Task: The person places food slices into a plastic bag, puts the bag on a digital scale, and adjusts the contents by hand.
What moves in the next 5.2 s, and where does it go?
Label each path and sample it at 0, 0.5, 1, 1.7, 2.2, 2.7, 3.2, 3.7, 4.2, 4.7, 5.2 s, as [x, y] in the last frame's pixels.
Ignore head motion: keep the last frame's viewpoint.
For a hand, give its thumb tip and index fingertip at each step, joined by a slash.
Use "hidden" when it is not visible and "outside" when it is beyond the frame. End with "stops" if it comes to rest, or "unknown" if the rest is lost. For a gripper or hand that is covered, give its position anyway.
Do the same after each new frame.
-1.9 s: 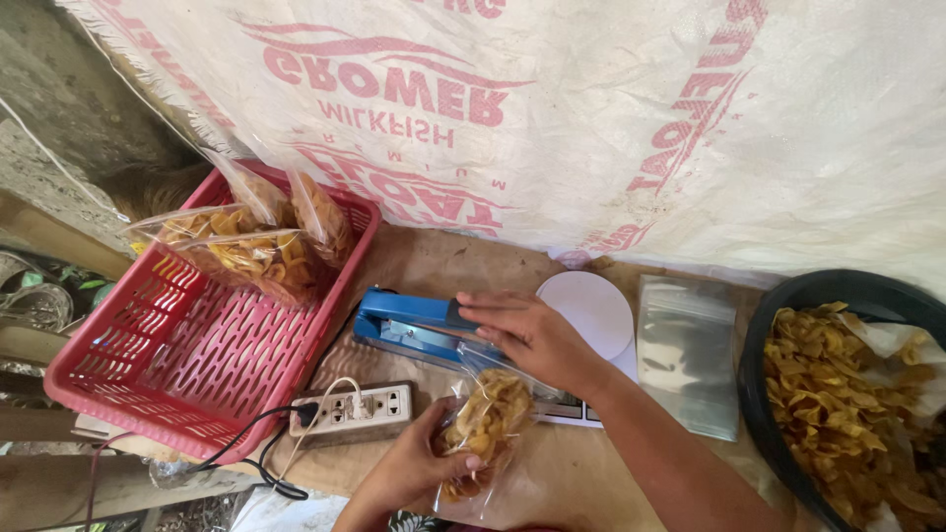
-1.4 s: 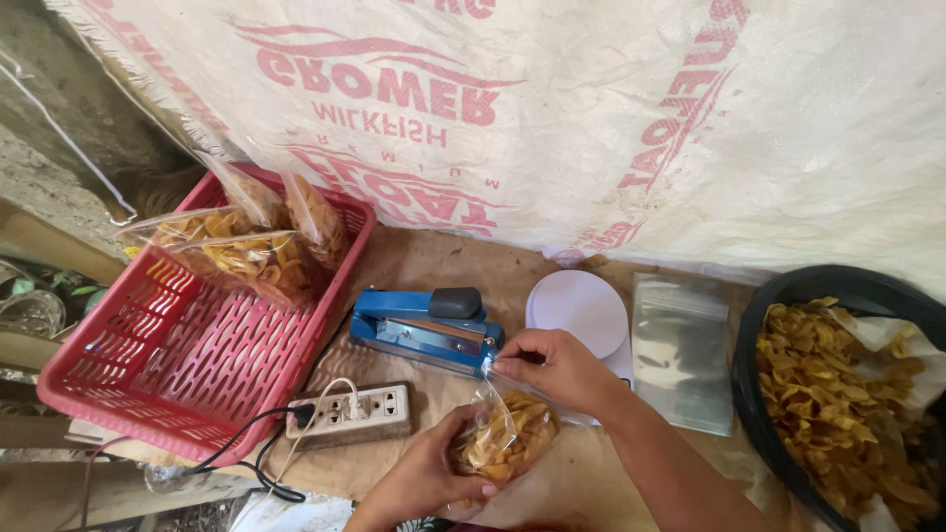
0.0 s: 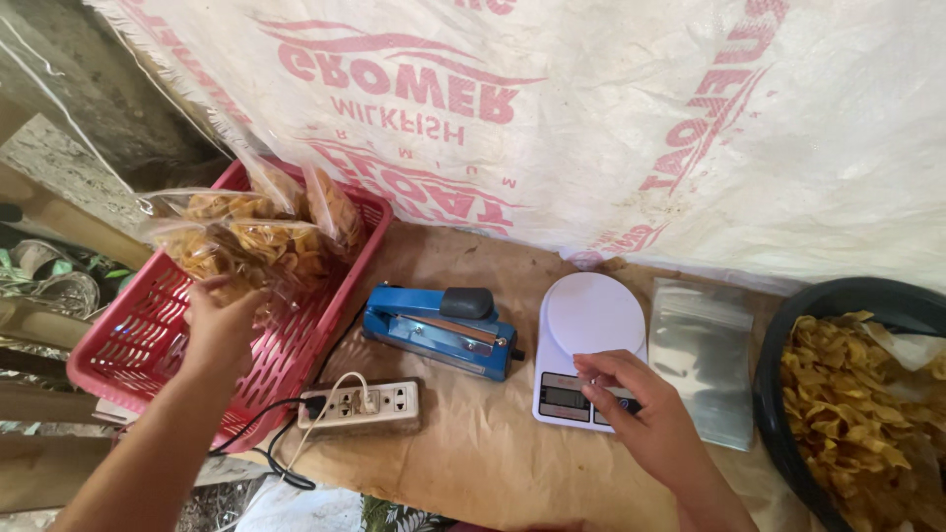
filled clear bag of chips: [219, 262] [236, 272] [255, 275] stops
clear zip plastic bag: [702, 359] [702, 359] [702, 359] [702, 359] [702, 359] [702, 359] [702, 359] [702, 359] [721, 374] [720, 314] [634, 318]
clear zip plastic bag: hidden hidden hidden hidden hidden hidden hidden hidden hidden [786, 308] [708, 333]
left hand: [264, 298]/[223, 282] [279, 307]/[244, 268] [249, 301]/[230, 305] [646, 497]/[644, 475] [627, 475]/[626, 458] [620, 442]/[618, 429] [680, 386]/[675, 373] [689, 330]/[684, 304] [700, 329]/[700, 314] [657, 306]/[649, 290] [597, 295]/[595, 282]
right hand: [586, 391]/[579, 363] [601, 400]/[593, 373] [692, 401]/[683, 382] [691, 435]/[694, 408] [727, 322]/[738, 303] [726, 318]/[720, 313] [737, 333]/[728, 308] [748, 351]/[719, 316] [725, 340]/[721, 329] [825, 273]/[824, 262] [732, 317]/[731, 294]

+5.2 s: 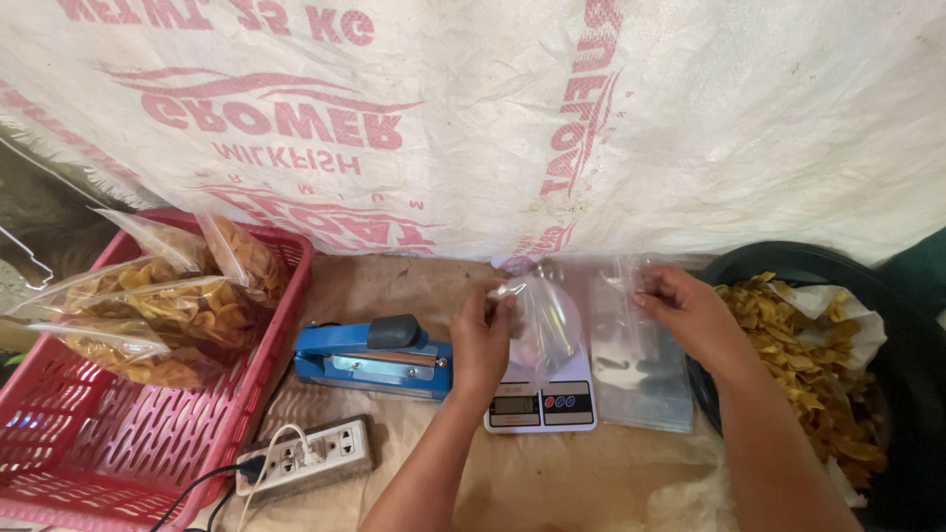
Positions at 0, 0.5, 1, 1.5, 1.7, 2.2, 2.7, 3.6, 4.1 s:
clear zip plastic bag: [547, 318] [564, 336] [549, 334] [543, 330] [569, 353] [516, 364] [512, 370] stops
clear zip plastic bag: [618, 318] [631, 328] [637, 334] [623, 308] [608, 318] [615, 317] [644, 355] stops
left hand: [510, 301]/[506, 289] [500, 318]/[499, 313] [468, 317]/[463, 311] [522, 329]/[495, 290] [560, 354]/[566, 334] [494, 375]/[500, 377] [494, 368]/[496, 372] [526, 385]/[525, 390] [537, 375]/[528, 381]
right hand: [637, 298]/[635, 277] [656, 303]/[652, 293] [624, 317]/[610, 298] [636, 317]/[633, 299] [620, 335]/[621, 305] [563, 372]/[576, 326] [594, 382]/[603, 341] [528, 412]/[520, 364] [542, 392]/[530, 361]

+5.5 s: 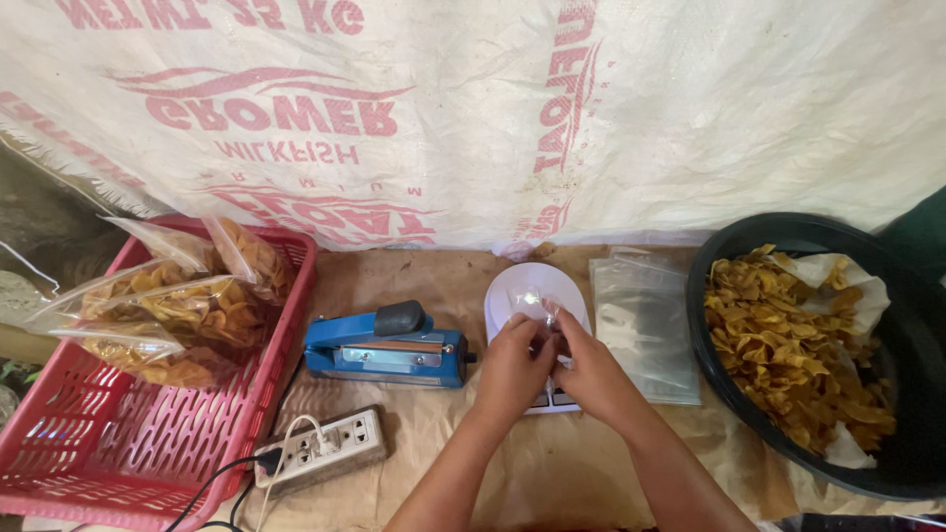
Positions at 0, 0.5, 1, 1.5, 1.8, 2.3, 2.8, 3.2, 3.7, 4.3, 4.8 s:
clear zip plastic bag: [535, 318] [542, 301] [532, 289] [539, 310] [536, 317] [527, 308] [530, 302] [542, 305] [533, 300] [561, 312] [573, 320]
left hand: [550, 340]/[548, 336] [526, 306]/[507, 287] [532, 312]/[538, 311] [540, 316]/[531, 321] [542, 324]/[527, 332] [529, 325]/[534, 326] [534, 324]/[536, 333] [543, 329]/[531, 334] [527, 322]/[539, 328] [502, 311]/[516, 318] [501, 315]/[506, 327]
right hand: [555, 359]/[552, 304] [600, 319]/[595, 293] [537, 340]/[552, 299] [527, 354]/[546, 305] [528, 359]/[544, 312] [534, 350]/[536, 308] [546, 340]/[538, 310] [575, 319]/[572, 301] [543, 353]/[547, 318] [641, 322]/[664, 302] [657, 334]/[644, 334]

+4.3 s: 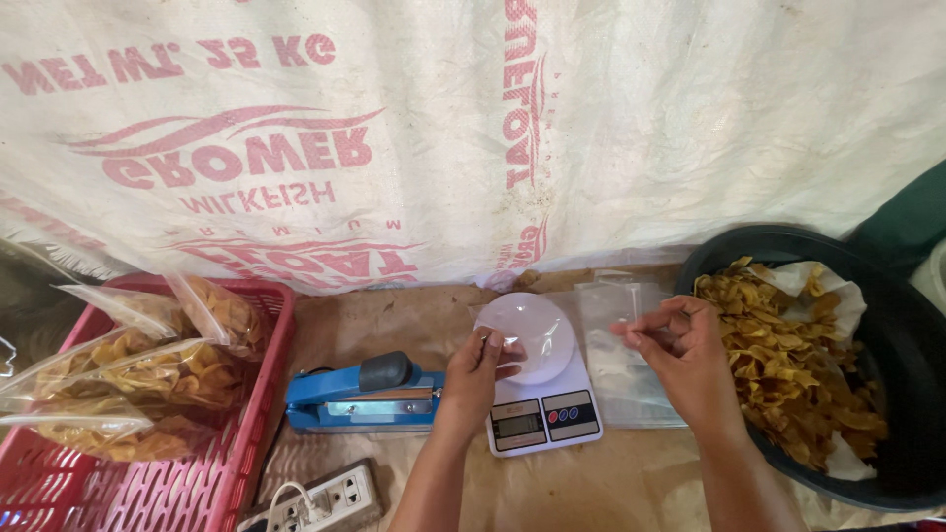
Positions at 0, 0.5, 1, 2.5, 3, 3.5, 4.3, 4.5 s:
clear zip plastic bag: [554, 332] [567, 340] [583, 339] [581, 342] [587, 345] [585, 340] [573, 321] [574, 316]
white paper liner: [820, 291] [820, 291] [820, 291] [814, 278] [805, 284] [804, 289] [847, 271] [847, 271]
left hand: [495, 337]/[509, 343] [494, 341]/[500, 353] [513, 333]/[512, 350] [607, 373]/[572, 302] [618, 378]/[584, 305] [617, 378]/[578, 306] [603, 352]/[555, 279] [603, 346]/[551, 273]
right hand: [636, 336]/[657, 314] [654, 347]/[641, 348] [660, 371]/[623, 331] [828, 285]/[832, 279] [818, 298]/[839, 314] [841, 295]/[851, 303] [708, 285]/[694, 270] [717, 368]/[707, 318]

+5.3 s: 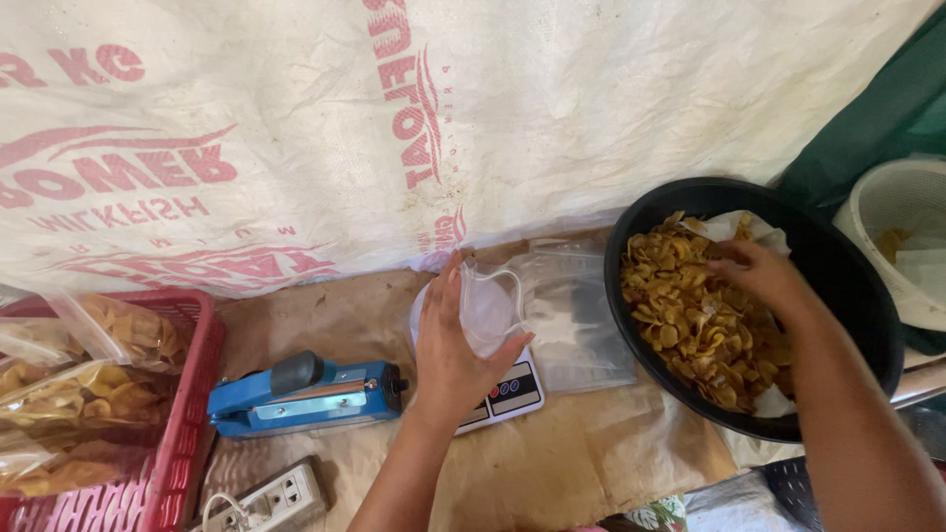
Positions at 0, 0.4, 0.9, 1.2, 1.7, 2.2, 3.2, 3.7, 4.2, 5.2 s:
clear zip plastic bag: [491, 306] [490, 308] [549, 308] [547, 299] [540, 284] [576, 281] [546, 282] [539, 284] [509, 282] [514, 292]
yellow chip slice: hidden [705, 278] [611, 288] hidden hidden hidden hidden hidden hidden hidden
yellow chip slice: hidden hidden hidden hidden [710, 264] [617, 258] [516, 307] [512, 309] [507, 308] [497, 306]
yellow chip slice: hidden hidden hidden hidden hidden hidden [690, 224] [545, 281] [532, 287] [506, 299]
left hand: [528, 333]/[454, 271] [528, 335]/[457, 270] [573, 347]/[529, 274] [570, 336]/[518, 261] [562, 319]/[513, 244] [594, 320]/[555, 234] [563, 317]/[509, 232] [559, 320]/[505, 239] [521, 309]/[477, 265] [536, 318]/[476, 254]
right hand: [709, 263]/[723, 247] [708, 285]/[701, 278] [635, 282]/[624, 270] [650, 245]/[639, 230] [715, 266]/[706, 264] [635, 249]/[623, 228] [706, 231]/[698, 220] [574, 272]/[559, 247] [508, 341]/[502, 327] [697, 251]/[702, 240]

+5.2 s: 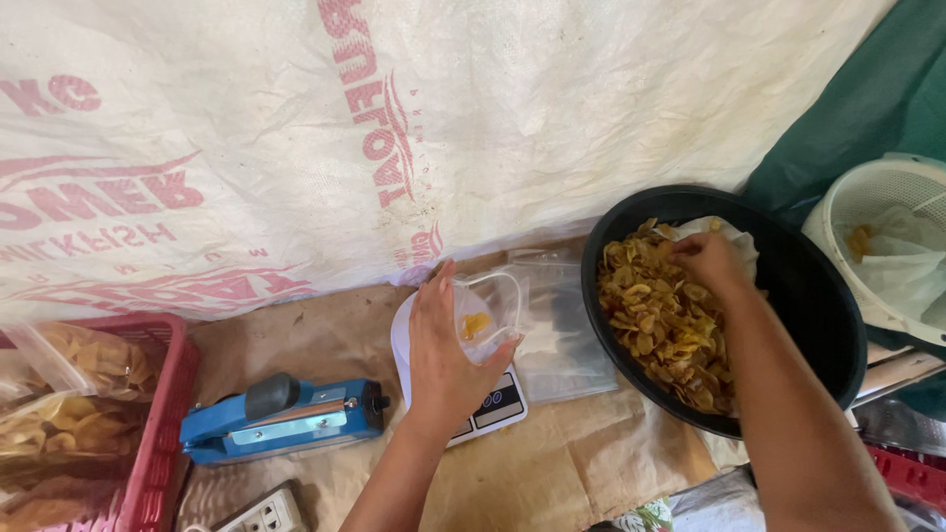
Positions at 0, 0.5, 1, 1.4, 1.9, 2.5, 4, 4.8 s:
clear zip plastic bag: [486, 313] [493, 315] [471, 315] [476, 315] [487, 322] [476, 319] [475, 327] [503, 329]
yellow chip slice: [470, 328] [476, 334] [456, 335] [462, 334] [471, 340] [461, 337] [459, 344] [489, 348]
yellow chip slice: [479, 321] [483, 327] [468, 327] [474, 327] [478, 335] [470, 331] [467, 338] [493, 344]
yellow chip slice: [673, 248] [539, 278] hidden hidden hidden hidden hidden hidden
yellow chip slice: hidden hidden hidden [660, 286] [632, 277] hidden hidden hidden
yellow chip slice: hidden hidden hidden hidden hidden hidden [612, 318] [503, 327]
left hand: [511, 337]/[446, 278] [522, 344]/[454, 286] [500, 338]/[423, 281] [504, 338]/[430, 283] [514, 344]/[445, 287] [505, 342]/[431, 282] [501, 347]/[432, 295] [528, 355]/[465, 298]
right hand: [670, 262]/[675, 252] [561, 297]/[555, 274] [624, 309]/[618, 285] [680, 287]/[669, 279] [643, 279]/[636, 265] [606, 281]/[604, 272] [620, 329]/[621, 318] [545, 298]/[536, 280]

